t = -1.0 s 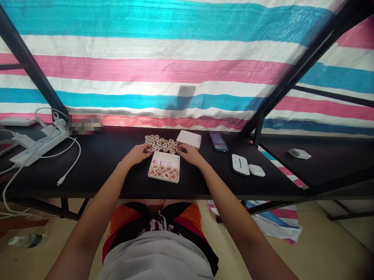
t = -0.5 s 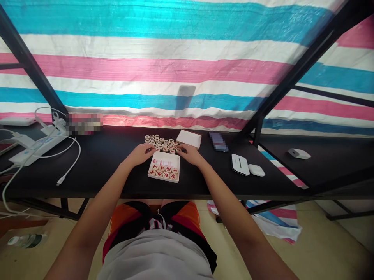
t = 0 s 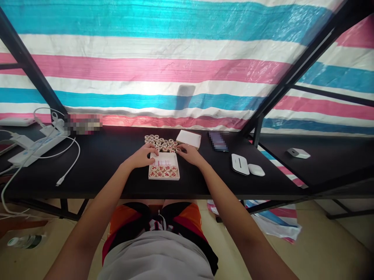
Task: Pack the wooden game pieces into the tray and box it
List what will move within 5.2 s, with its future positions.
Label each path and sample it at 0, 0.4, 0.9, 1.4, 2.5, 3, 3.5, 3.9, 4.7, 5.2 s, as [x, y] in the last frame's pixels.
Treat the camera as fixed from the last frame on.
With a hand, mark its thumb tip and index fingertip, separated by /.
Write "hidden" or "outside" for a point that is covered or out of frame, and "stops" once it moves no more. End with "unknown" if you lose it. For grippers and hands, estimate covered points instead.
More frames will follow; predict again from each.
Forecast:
white square tray: [164, 166] [164, 166] [162, 168] [162, 168] [162, 168] [162, 168] [162, 168] [161, 171] [165, 157] [166, 157]
folded red-and-white game sheet: [164, 163] [165, 163] [162, 165] [162, 165] [162, 165] [162, 165] [162, 165] [161, 168] [165, 156] [166, 156]
pile of round wooden game pieces: [162, 144] [162, 144] [162, 144] [162, 144] [161, 145] [159, 139] stops
left hand: [154, 159]/[158, 158] [156, 170]/[158, 164] [153, 147]/[153, 149] [145, 147]/[145, 145] [159, 156]/[155, 135] [160, 147]/[153, 129] [157, 139]/[153, 125] [154, 192]/[150, 164] [157, 159]/[156, 157] [157, 160]/[159, 159]
right hand: [177, 151]/[176, 148] [178, 151]/[176, 148] [177, 151]/[176, 148] [177, 151]/[176, 148] [164, 154]/[169, 138] [160, 147]/[166, 132] [163, 141]/[167, 127] [171, 189]/[170, 160] [173, 151]/[171, 151] [173, 151]/[172, 152]

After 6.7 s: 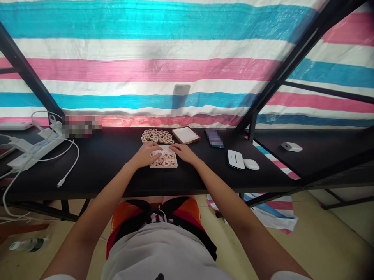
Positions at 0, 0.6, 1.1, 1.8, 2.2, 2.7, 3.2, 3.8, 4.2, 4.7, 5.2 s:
left hand: [161, 154]/[163, 151] [166, 159]/[169, 158] [155, 145]/[158, 143] [149, 149]/[151, 147] [148, 148]/[151, 149] [152, 149]/[153, 149] [160, 153]/[161, 151] [165, 157]/[165, 155] [147, 151]/[144, 150] [148, 150]/[150, 146] [164, 160]/[165, 157]
right hand: [172, 148]/[170, 150] [171, 148]/[170, 150] [172, 148]/[170, 150] [173, 149]/[172, 150] [173, 149]/[171, 150] [172, 156]/[169, 150] [168, 156]/[168, 152] [166, 155]/[166, 155] [173, 151]/[170, 150] stops

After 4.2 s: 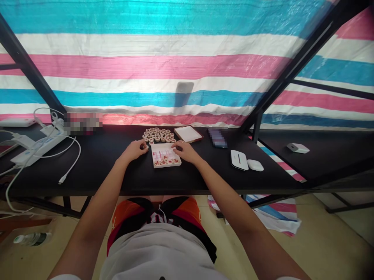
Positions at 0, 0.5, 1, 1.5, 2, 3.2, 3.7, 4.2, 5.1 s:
left hand: [148, 150]/[145, 149] [148, 148]/[150, 144] [165, 159]/[166, 156] [166, 161]/[166, 157] [161, 158]/[169, 160] [167, 158]/[167, 156] [150, 148]/[148, 149] [152, 150]/[157, 146] [160, 163]/[159, 160]

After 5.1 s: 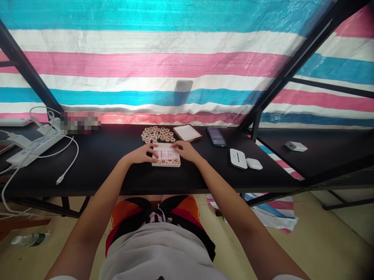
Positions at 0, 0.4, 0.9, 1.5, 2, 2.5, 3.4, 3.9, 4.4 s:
left hand: [159, 162]/[158, 160] [159, 161]/[158, 158] [158, 158]/[158, 155] [159, 162]/[158, 157] [159, 162]/[158, 156] [159, 157]/[157, 156] [159, 159]/[158, 155] [154, 148]/[152, 147] [150, 153]/[145, 152]

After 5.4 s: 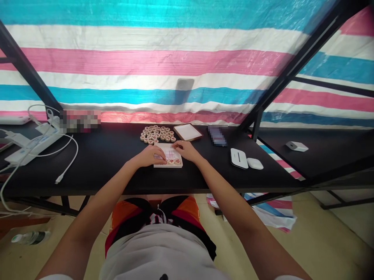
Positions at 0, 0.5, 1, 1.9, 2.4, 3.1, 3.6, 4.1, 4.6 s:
left hand: [167, 162]/[165, 162] [166, 163]/[164, 161] [163, 159]/[161, 156] [161, 157]/[162, 157] [150, 145]/[148, 146] [169, 164]/[172, 158] [166, 157]/[167, 157] [146, 144]/[145, 145] [171, 164]/[176, 162]

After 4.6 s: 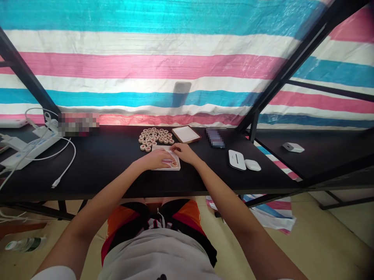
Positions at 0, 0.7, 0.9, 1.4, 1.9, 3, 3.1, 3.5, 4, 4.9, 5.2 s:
folded red-and-white game sheet: [168, 159] [165, 158] [166, 158] [166, 157] [163, 158] [164, 142] [168, 138] [177, 141] [177, 148] hidden hidden
left hand: [171, 167]/[175, 165] [144, 141]/[141, 141] [141, 146]/[137, 147] [148, 151]/[145, 138] [151, 147]/[152, 143] [152, 151]/[153, 153] [151, 153]/[153, 153] [151, 155]/[152, 156] [152, 155]/[147, 158] [153, 153]/[146, 158] [153, 151]/[147, 157]
right hand: [175, 151]/[170, 151] [175, 150]/[171, 151] [175, 150]/[171, 151] [172, 149]/[169, 150] [164, 160]/[163, 153] [170, 143]/[171, 144] [174, 138]/[174, 139] [183, 141]/[180, 141] [175, 147]/[172, 145] [174, 147]/[175, 147] [176, 144]/[175, 145]

